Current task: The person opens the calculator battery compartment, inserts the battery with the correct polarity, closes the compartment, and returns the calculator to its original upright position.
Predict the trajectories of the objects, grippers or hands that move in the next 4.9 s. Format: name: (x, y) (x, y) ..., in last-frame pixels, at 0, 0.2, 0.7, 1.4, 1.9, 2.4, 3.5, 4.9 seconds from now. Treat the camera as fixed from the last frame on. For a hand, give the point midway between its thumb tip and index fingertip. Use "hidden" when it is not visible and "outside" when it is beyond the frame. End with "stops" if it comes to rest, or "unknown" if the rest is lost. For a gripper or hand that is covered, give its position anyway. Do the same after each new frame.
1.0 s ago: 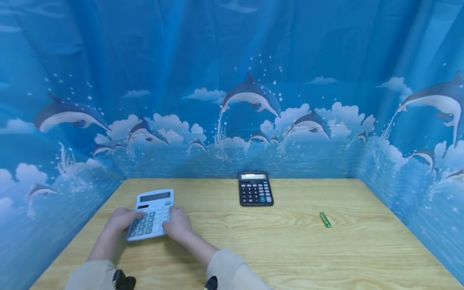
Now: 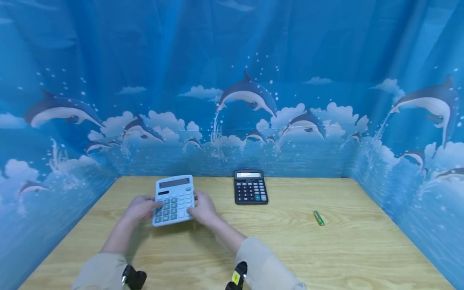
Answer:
light blue calculator: (174, 201) (178, 199) (193, 197) (213, 196) (223, 197) (234, 198) (250, 202) (254, 199)
left hand: (158, 204) (162, 204) (177, 201) (197, 199) (207, 202) (219, 202) (234, 207) (237, 204)
right hand: (187, 202) (193, 201) (208, 200) (229, 199) (238, 200) (249, 198) (263, 208) (266, 206)

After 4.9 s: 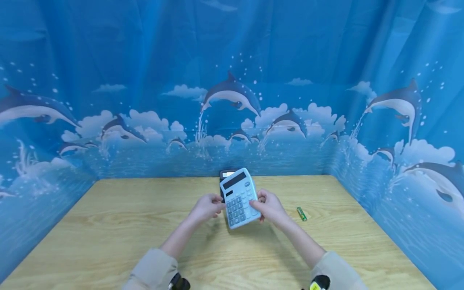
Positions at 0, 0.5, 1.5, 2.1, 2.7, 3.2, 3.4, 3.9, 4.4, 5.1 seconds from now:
light blue calculator: (240, 198) (242, 197) (236, 197) (237, 198) (235, 206) (239, 214) (240, 216) (240, 223) (239, 227) (239, 229)
light blue battery cover: hidden hidden hidden hidden hidden (235, 194) (236, 195) (237, 203) (238, 207) (238, 210)
left hand: (223, 204) (228, 197) (231, 191) (227, 192) (223, 197) (226, 202) (227, 203) (225, 208) (223, 214) (222, 219)
right hand: (251, 204) (252, 203) (241, 209) (235, 211) (238, 205) (248, 199) (247, 201) (248, 208) (247, 213) (246, 216)

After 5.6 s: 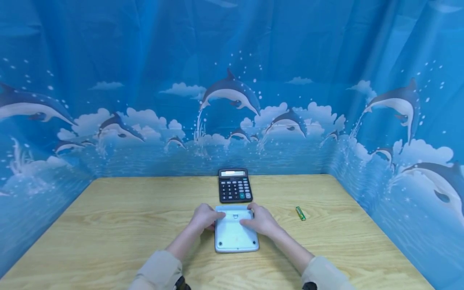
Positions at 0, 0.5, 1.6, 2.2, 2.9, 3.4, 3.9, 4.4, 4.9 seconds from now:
right hand: (243, 215) (243, 215) (239, 215) (232, 216) stops

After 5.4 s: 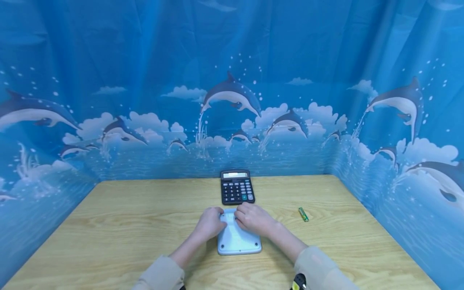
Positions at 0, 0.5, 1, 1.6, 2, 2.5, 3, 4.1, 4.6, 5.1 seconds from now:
left hand: (223, 219) (223, 219) (223, 219) (230, 240) (235, 246) stops

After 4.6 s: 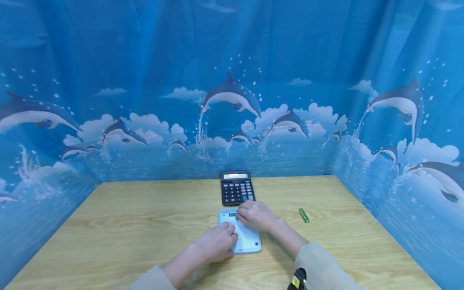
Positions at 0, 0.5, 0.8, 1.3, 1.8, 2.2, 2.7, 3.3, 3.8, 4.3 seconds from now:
light blue battery cover: (235, 212) (235, 211) (235, 210) (238, 206) (254, 201) (273, 207) (281, 215) stops
right hand: (235, 216) (235, 213) (234, 212) (238, 206) (257, 199) (277, 203) (286, 213) (288, 213) (289, 213) (299, 207)

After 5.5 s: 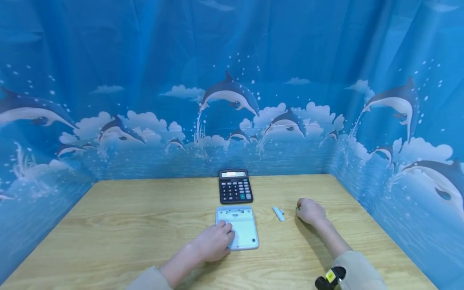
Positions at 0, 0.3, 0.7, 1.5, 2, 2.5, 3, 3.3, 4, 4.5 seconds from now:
green battery: (298, 209) (295, 207) (292, 206) (281, 204) (268, 206) (251, 205) (241, 205) (237, 204) (233, 207) (233, 208)
right hand: (298, 210) (294, 208) (290, 207) (279, 205) (266, 203) (249, 203) (237, 202) (233, 204) (229, 208) (229, 209)

